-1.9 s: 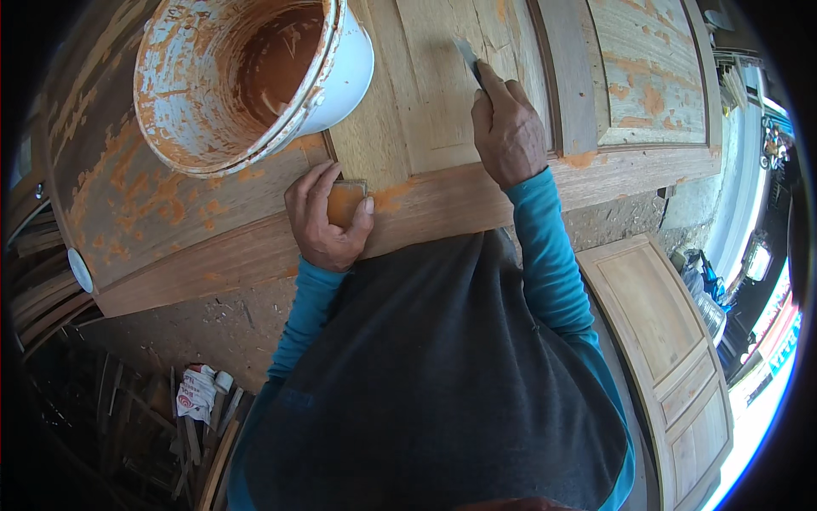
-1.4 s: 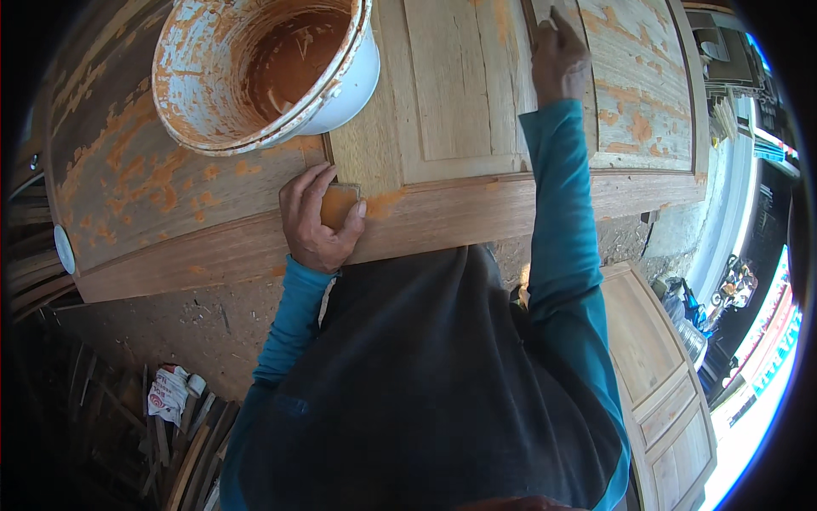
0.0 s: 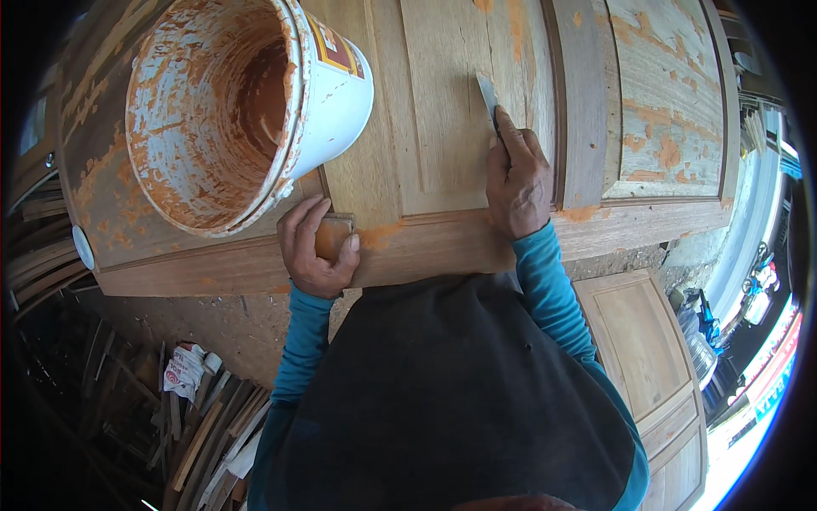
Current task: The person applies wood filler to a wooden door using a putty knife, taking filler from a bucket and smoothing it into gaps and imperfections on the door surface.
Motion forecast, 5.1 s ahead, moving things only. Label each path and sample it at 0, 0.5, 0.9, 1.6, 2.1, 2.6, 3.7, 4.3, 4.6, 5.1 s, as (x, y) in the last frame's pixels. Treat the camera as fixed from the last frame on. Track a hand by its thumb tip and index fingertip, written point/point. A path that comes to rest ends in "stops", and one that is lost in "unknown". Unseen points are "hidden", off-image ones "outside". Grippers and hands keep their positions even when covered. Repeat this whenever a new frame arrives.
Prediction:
metal putty knife: (492, 105) (540, 52) (514, 20) (530, 56) (517, 31) (533, 50) (562, 140) (595, 152) (537, 108) (505, 58)
square filler-stained scraper plate: (333, 238) (333, 235) (332, 235) (326, 236) (330, 232) (332, 230) (328, 230) (314, 232) (316, 228) (329, 231)
left hand: (347, 237)/(324, 200) (350, 235)/(324, 199) (350, 237)/(322, 200) (343, 236)/(307, 202) (345, 231)/(311, 197) (350, 228)/(315, 194) (349, 231)/(308, 195) (337, 232)/(294, 205) (336, 226)/(297, 199) (347, 233)/(313, 201)
right hand: (499, 142)/(501, 109) (535, 95)/(541, 66) (530, 59)/(530, 32) (551, 83)/(546, 54) (535, 46)/(527, 16) (550, 66)/(539, 34) (570, 174)/(578, 131) (579, 176)/(603, 150) (545, 138)/(556, 98) (521, 81)/(518, 43)

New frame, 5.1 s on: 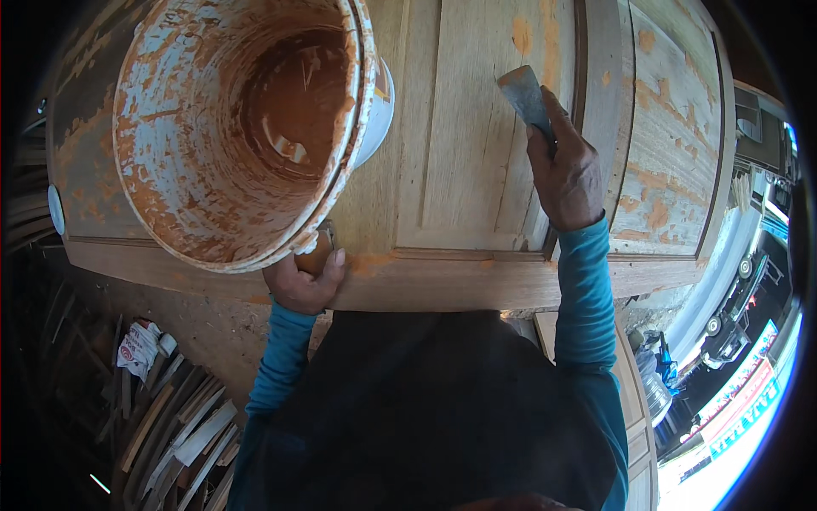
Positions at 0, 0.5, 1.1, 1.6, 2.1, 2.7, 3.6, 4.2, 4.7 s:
metal putty knife: (530, 105) (529, 98) (524, 105) (515, 136) (490, 148) (489, 135) (496, 101) (482, 149) (510, 154)
right hand: (540, 132)/(546, 93) (541, 123)/(544, 87) (544, 131)/(538, 91) (528, 169)/(529, 136) (493, 188)/(500, 149) (482, 173)/(496, 135) (505, 133)/(521, 101) (490, 191)/(495, 154) (524, 186)/(522, 160)

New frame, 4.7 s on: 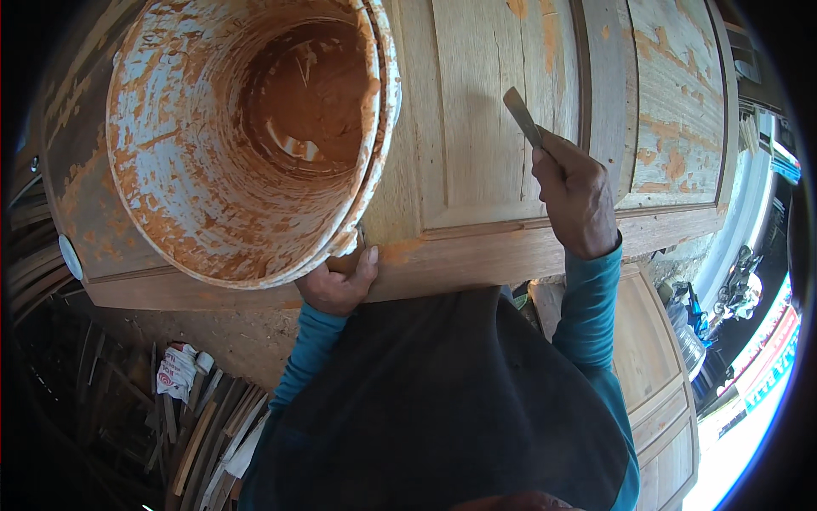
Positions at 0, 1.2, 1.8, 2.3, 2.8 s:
metal putty knife: (525, 121) (608, 161) (614, 103) (436, 113) hidden
white bucket of orange wood filler: (255, 130) (255, 130) (254, 95) (363, 164) (389, 184)
square filler-stained scraper plate: (347, 255) (318, 249) (312, 220) stops
left hand: (369, 254)/(335, 216) (345, 244)/(298, 216) (146, 225)/(159, 159) (318, 320)/(197, 201) (399, 346)/(251, 266)
right hand: (544, 152)/(537, 126) (599, 180)/(594, 156) (616, 144)/(606, 114) (559, 198)/(521, 148) (431, 186)/(428, 180)

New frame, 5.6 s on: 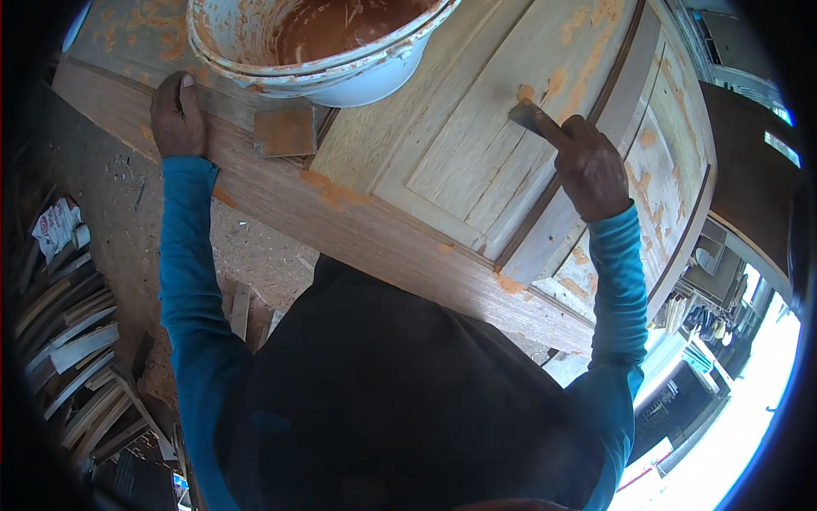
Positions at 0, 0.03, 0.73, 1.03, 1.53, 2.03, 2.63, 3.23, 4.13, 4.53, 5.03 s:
metal putty knife: (540, 123) (529, 125) (539, 106) (520, 139) (516, 138) (535, 122) (508, 177) (493, 169) (543, 94) (480, 195) (544, 112)
left hand: (189, 78)/(184, 72) (190, 78)/(184, 72) (195, 72)/(189, 68) (198, 72)/(192, 68) (201, 71)/(191, 66) (201, 71)/(188, 66) (203, 69)/(189, 63) (205, 68)/(188, 64) (210, 69)/(191, 63) stops
right hand: (568, 148)/(545, 119) (566, 152)/(543, 123) (569, 126)/(545, 101) (555, 167)/(534, 147) (548, 166)/(526, 142) (557, 149)/(541, 119) (531, 196)/(514, 172) (517, 198)/(502, 165) (549, 114)/(549, 94) (508, 225)/(492, 196) (563, 144)/(553, 113)

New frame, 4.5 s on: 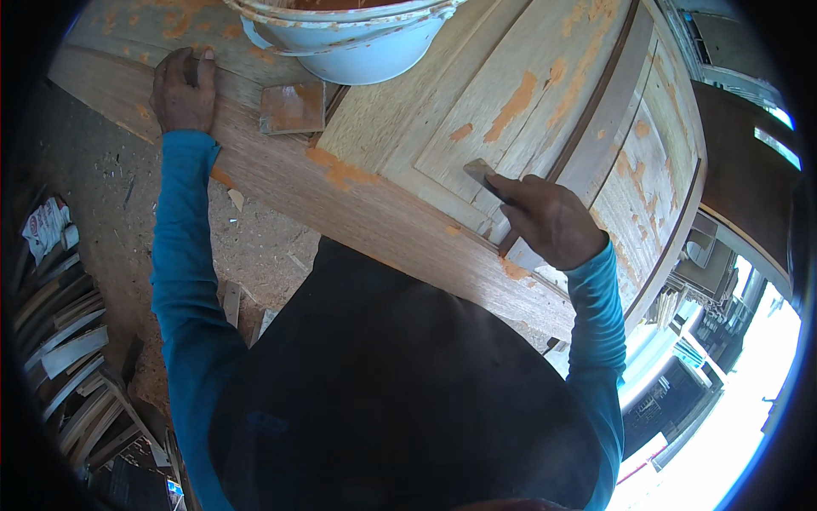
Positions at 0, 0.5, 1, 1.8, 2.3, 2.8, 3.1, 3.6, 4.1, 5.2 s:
metal putty knife: (485, 178) (546, 98) (485, 147) (441, 143) (442, 140) (437, 141) (445, 138) (522, 131) (504, 199) (511, 165)
left hand: (209, 52)/(188, 47) (209, 55)/(189, 48) (210, 56)/(188, 48) (213, 58)/(189, 48) (216, 57)/(192, 47) (213, 58)/(192, 47) (210, 59)/(192, 48) (207, 59)/(190, 49) (195, 493)/(241, 476) (336, 193)/(329, 168)
right hand: (514, 207)/(498, 178) (564, 129)/(555, 99) (511, 178)/(501, 140) (478, 172)/(458, 140) (482, 168)/(464, 137) (476, 173)/(459, 143) (482, 164)/(465, 137) (535, 167)/(533, 144) (517, 232)/(514, 207) (539, 197)/(525, 168)

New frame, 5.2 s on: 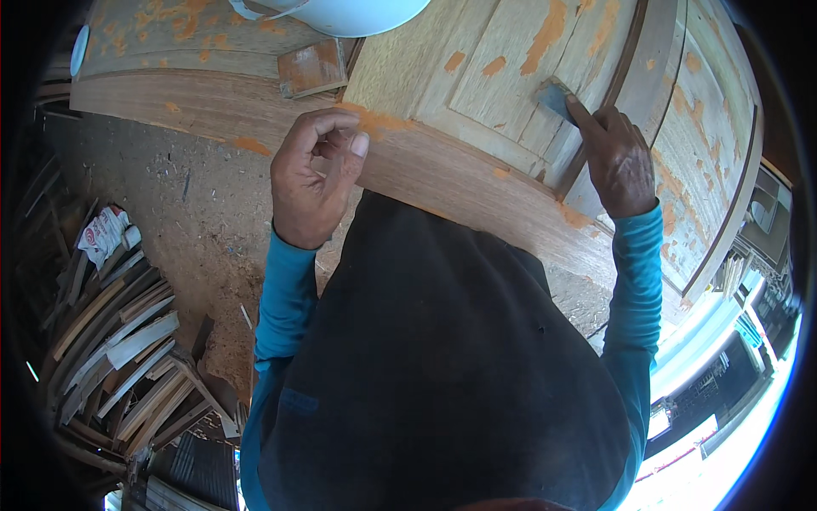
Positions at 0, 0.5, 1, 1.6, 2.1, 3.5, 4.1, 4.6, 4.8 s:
metal putty knife: (558, 101) (583, 96) outside outside outside (509, 52) (487, 38) (582, 104) (553, 127)
white bucket of orange wood filler: (342, 9) (342, 9) outside outside outside (350, 20) stops
left hand: (364, 142)/(355, 119) outside (329, 35)/outside (303, 55)/outside outside (227, 44)/(216, 46) stops
right hand: (593, 135)/(573, 104) (606, 140)/(599, 101) (508, 6)/outside (433, 21)/(430, 25) outside (544, 75)/(529, 52) (524, 29)/(509, 26) (614, 135)/(597, 111) (580, 157)/(564, 129)

